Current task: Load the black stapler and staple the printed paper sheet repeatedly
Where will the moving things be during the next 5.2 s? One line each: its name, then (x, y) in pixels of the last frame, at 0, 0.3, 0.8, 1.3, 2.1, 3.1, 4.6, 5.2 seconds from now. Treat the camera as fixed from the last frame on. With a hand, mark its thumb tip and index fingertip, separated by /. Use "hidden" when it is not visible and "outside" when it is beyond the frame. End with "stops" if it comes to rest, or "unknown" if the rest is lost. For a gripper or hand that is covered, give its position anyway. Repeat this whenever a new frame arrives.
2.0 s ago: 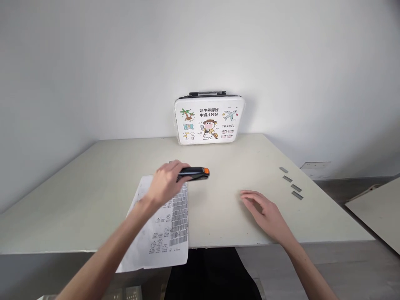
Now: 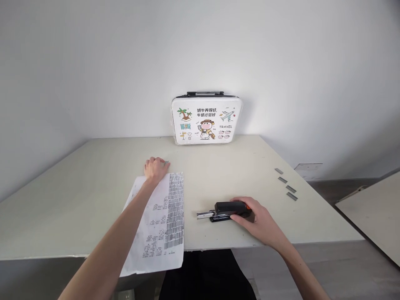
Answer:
single strip of staples: (165, 163) (179, 164) (205, 201) (207, 213) (208, 212) (209, 211) hidden hidden
left hand: (169, 163)/(165, 163) (178, 164)/(175, 167) (203, 204)/(202, 210) (205, 209)/(195, 224) (204, 206)/(194, 221) (208, 210)/(200, 212) (205, 213)/(208, 216) (204, 218)/(205, 214)

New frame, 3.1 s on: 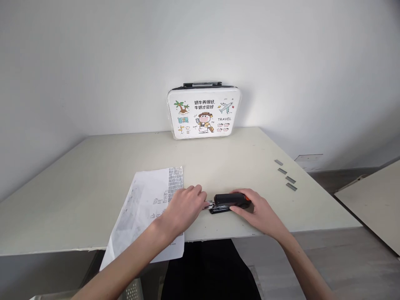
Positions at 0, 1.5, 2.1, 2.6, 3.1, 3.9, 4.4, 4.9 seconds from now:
printed paper sheet: (151, 213) (151, 213) (151, 213) (151, 213) (151, 213) (151, 213) (150, 216) (166, 210)
left hand: (207, 202)/(199, 205) (203, 206)/(207, 209) (203, 211)/(204, 207) (209, 213)/(211, 208) (221, 210)/(214, 202) (172, 206)/(173, 209) (159, 253)/(161, 220) (185, 244)/(184, 214)

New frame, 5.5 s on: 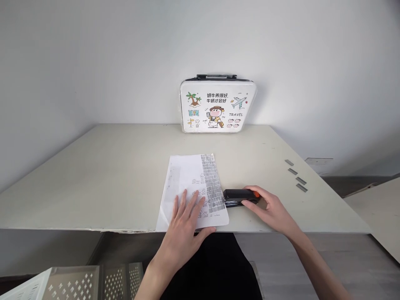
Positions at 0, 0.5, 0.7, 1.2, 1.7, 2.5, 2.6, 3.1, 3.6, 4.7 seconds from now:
black stapler with orange button: (239, 197) (242, 197) (241, 197) (240, 196) (238, 199) (236, 200) (237, 200) (237, 200) (238, 201) (257, 198)
printed paper sheet: (193, 190) (198, 189) (198, 189) (205, 188) stops
left hand: (212, 227)/(208, 196) (220, 224)/(212, 194) (213, 215)/(206, 189) (225, 217)/(217, 190) (229, 217)/(218, 190) (230, 217)/(218, 190) (229, 217)/(219, 190) (230, 217)/(221, 190) (230, 217)/(221, 188) (220, 215)/(215, 190)
right hand: (244, 199)/(242, 193) (248, 199)/(244, 193) (249, 192)/(243, 189) (222, 176)/(218, 178) (219, 179)/(215, 178) (217, 180)/(215, 182) (217, 180)/(215, 181) (217, 181)/(214, 182) (219, 183)/(215, 180) (255, 201)/(256, 195)

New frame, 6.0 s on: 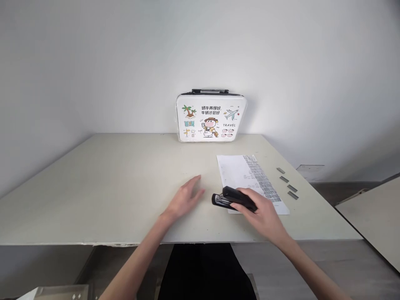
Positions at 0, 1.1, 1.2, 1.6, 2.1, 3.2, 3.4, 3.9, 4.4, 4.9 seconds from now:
black stapler with orange button: (234, 199) (199, 199) (199, 200) (198, 199) (191, 208) (191, 189) (181, 169) (162, 162) stops
single strip of staples: hidden hidden hidden hidden hidden hidden hidden hidden (164, 204) (246, 185)
left hand: (205, 189)/(203, 177) (157, 189)/(162, 187) (155, 189)/(161, 187) (155, 189)/(162, 188) (161, 192)/(173, 192) (170, 202)/(171, 191) (158, 196)/(164, 193) (153, 197)/(157, 195) (158, 193)/(170, 186) (178, 196)/(180, 198)
right hand: (233, 202)/(232, 195) (216, 191)/(209, 191) (216, 191)/(209, 191) (211, 194)/(206, 191) (211, 211)/(195, 211) (195, 193)/(196, 187) (182, 172)/(185, 168) (163, 162)/(165, 158) (170, 208)/(168, 203) (247, 189)/(245, 188)

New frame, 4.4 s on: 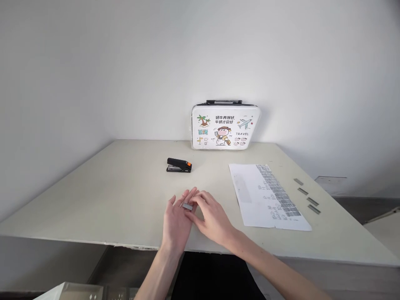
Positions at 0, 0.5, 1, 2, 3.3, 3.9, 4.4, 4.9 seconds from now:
printed paper sheet: (264, 194) (264, 194) (264, 194) (264, 194) (264, 194) (264, 194) (258, 195) (207, 216)
single strip of staples: (188, 207) (265, 193) (316, 207) stops
left hand: (178, 196)/(189, 190) (197, 200)/(199, 202) (187, 204)/(188, 207) (187, 205)/(187, 207) (186, 205)/(186, 207) (186, 205)/(186, 207) (186, 206)/(186, 208) (197, 213)/(197, 201)
right hand: (189, 212)/(188, 207) (266, 198)/(263, 197) (316, 209)/(317, 207) (236, 227)/(238, 238) (235, 227)/(238, 238) (255, 215)/(251, 219) (273, 219)/(268, 200) (234, 244)/(231, 215)

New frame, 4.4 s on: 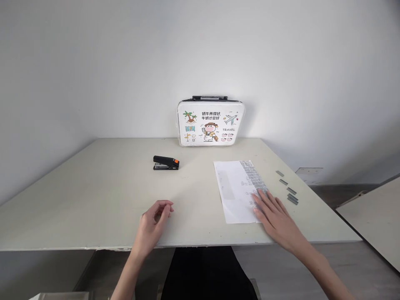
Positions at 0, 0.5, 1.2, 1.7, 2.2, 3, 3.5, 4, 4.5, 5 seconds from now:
printed paper sheet: (242, 190) (190, 214) (160, 221) stops
bunch of staple strips: (288, 186) (288, 186) (288, 186) hidden hidden (182, 170) stops
left hand: (170, 206)/(172, 208) (182, 212)/(183, 200) (152, 226)/(151, 206) (137, 197)/(137, 192) (138, 198)/(139, 194) (138, 199)/(140, 196) (141, 204)/(141, 195) (143, 202)/(142, 192) (142, 202)/(141, 191) (135, 199)/(139, 190)
right hand: (255, 212)/(251, 194) (217, 239)/(215, 211) (277, 202)/(293, 191) (263, 171)/(271, 166) (201, 161)/(202, 157) (184, 150)/(177, 154) (223, 165)/(219, 169) (246, 183)/(241, 187) (250, 193)/(245, 198) (247, 198)/(244, 201)

